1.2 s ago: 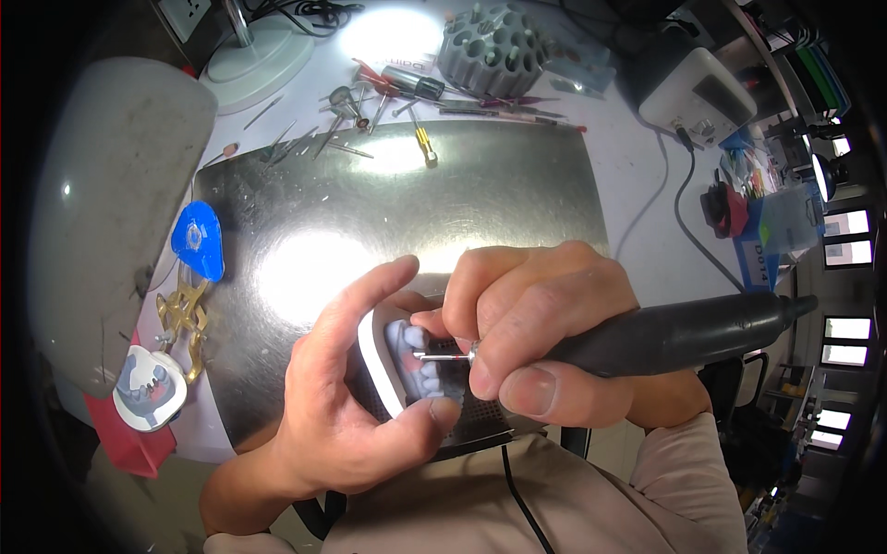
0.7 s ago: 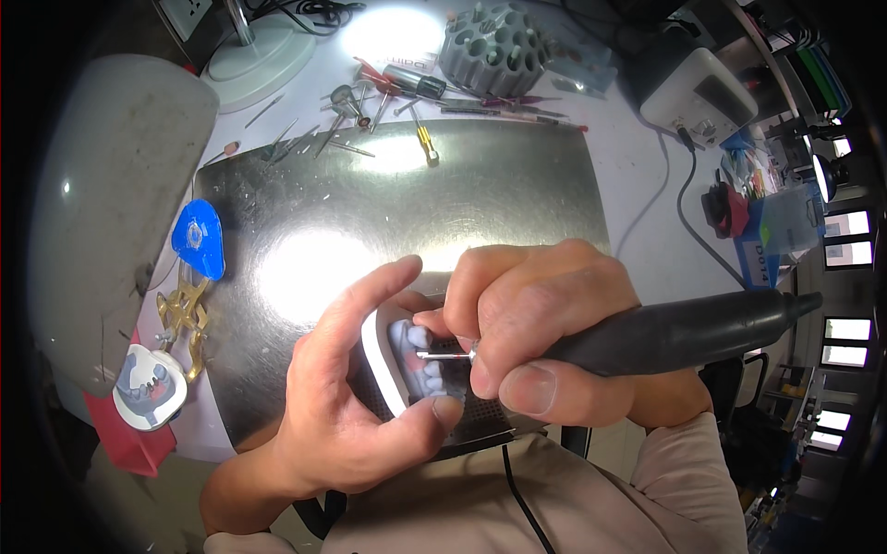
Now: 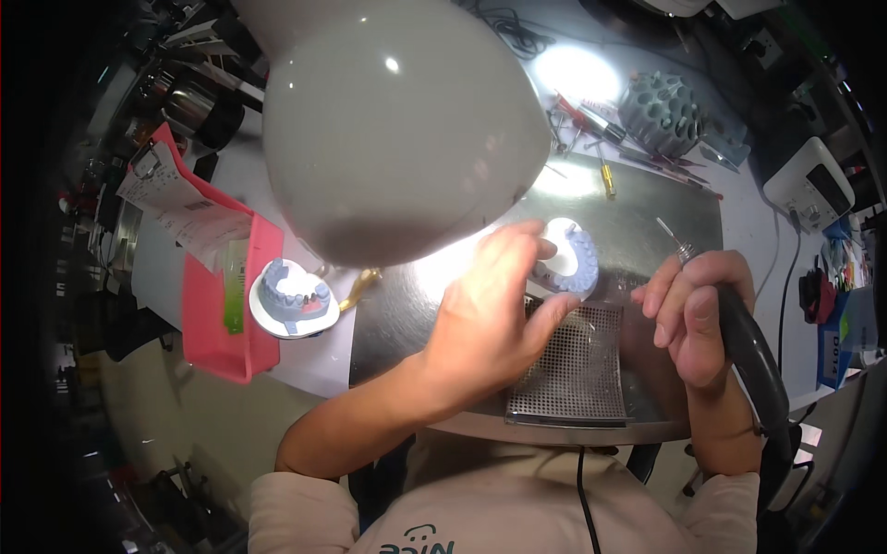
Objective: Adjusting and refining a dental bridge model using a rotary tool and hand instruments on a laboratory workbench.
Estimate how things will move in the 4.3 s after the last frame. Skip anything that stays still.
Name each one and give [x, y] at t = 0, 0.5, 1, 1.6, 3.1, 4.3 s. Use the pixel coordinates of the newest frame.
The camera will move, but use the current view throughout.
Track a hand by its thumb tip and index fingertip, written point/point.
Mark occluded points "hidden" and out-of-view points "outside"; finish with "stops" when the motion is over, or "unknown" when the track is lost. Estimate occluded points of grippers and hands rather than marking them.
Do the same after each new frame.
blue dental model with pink gum and metal posts: [294, 299] [297, 315] [323, 332] [569, 253] [564, 346] [566, 349]
black rotary handpiece: [737, 339] [726, 341] [723, 344] [618, 381] [737, 357] [743, 355]
left hand: [567, 310]/[548, 248] [309, 348]/[291, 292] [364, 354]/[313, 305] [560, 261]/[562, 219] [528, 272]/[581, 300] [524, 277]/[572, 303]
right hand: [708, 299]/[687, 267] [688, 309]/[672, 286] [676, 319]/[672, 277] [607, 324]/[612, 288] [632, 330]/[611, 319] [651, 335]/[632, 332]

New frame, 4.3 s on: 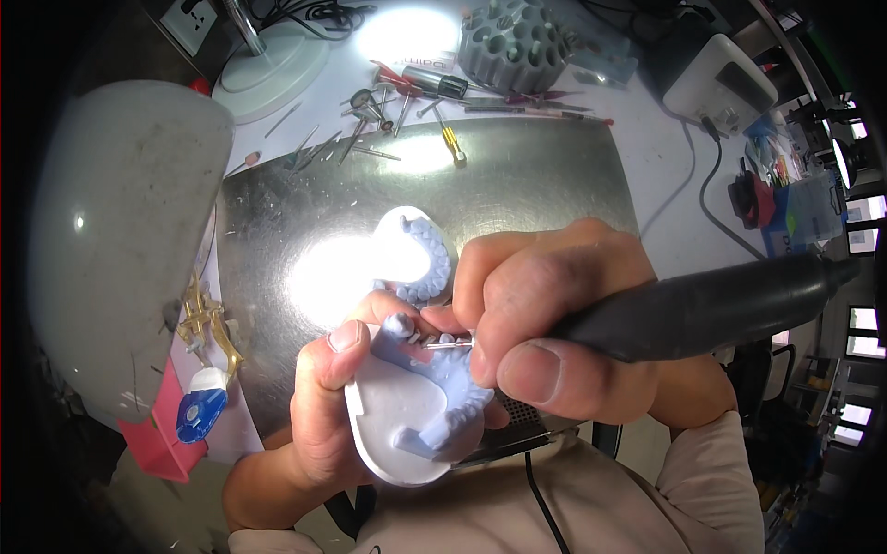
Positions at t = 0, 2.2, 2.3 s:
blue dental model with pink gum and metal posts: [416, 402] [374, 535] [384, 530]
black rotary handpiece: [679, 314] [647, 387] [647, 387]
black air blow gun with hose: hidden [774, 340] [785, 362]
left hand: [341, 328]/[423, 327] [324, 527]/[360, 519] [335, 524]/[370, 516]
right hand: [513, 373]/[492, 365] [755, 342]/[760, 319] [772, 357]/[774, 327]

